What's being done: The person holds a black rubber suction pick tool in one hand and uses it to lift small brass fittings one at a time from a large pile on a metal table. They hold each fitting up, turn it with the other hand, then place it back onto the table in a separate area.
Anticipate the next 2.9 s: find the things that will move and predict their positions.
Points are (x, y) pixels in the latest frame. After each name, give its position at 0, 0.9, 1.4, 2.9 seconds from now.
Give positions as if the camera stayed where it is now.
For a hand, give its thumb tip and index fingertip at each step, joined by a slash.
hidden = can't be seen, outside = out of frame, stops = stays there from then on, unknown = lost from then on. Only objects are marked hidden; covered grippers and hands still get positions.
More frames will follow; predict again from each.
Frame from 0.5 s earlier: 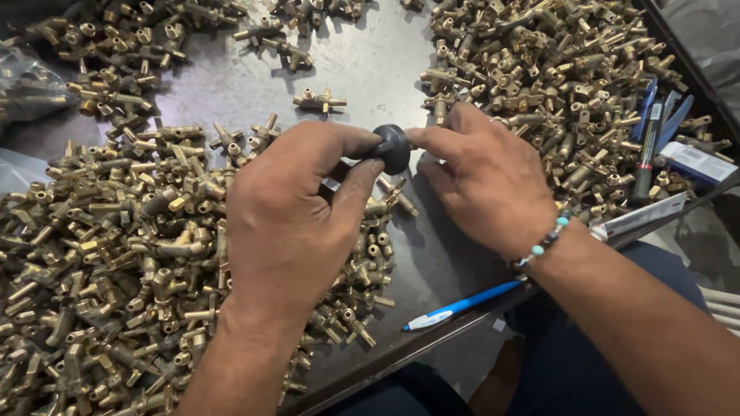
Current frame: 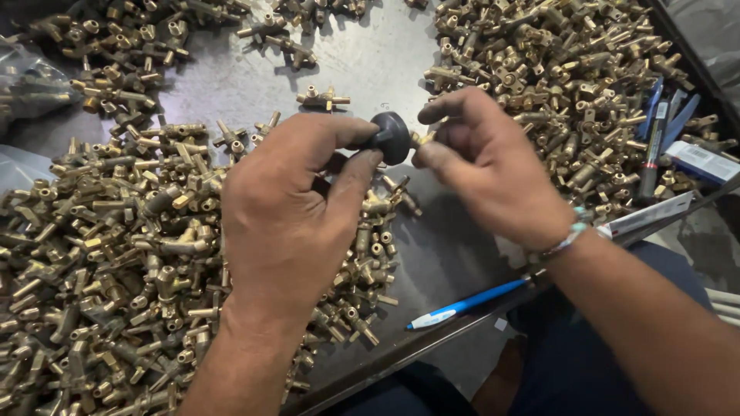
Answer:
black round rubber tool: (390, 138) (400, 158) (399, 157) (392, 137)
small brass fitting: (421, 142) (430, 157) (428, 159) (427, 140)
left hand: (376, 154)/(369, 136) (380, 164)/(382, 154) (386, 184)/(388, 164) (372, 153)/(370, 131)
right hand: (425, 154)/(427, 128) (437, 166)/(423, 154) (442, 148)/(432, 183) (456, 145)/(458, 120)

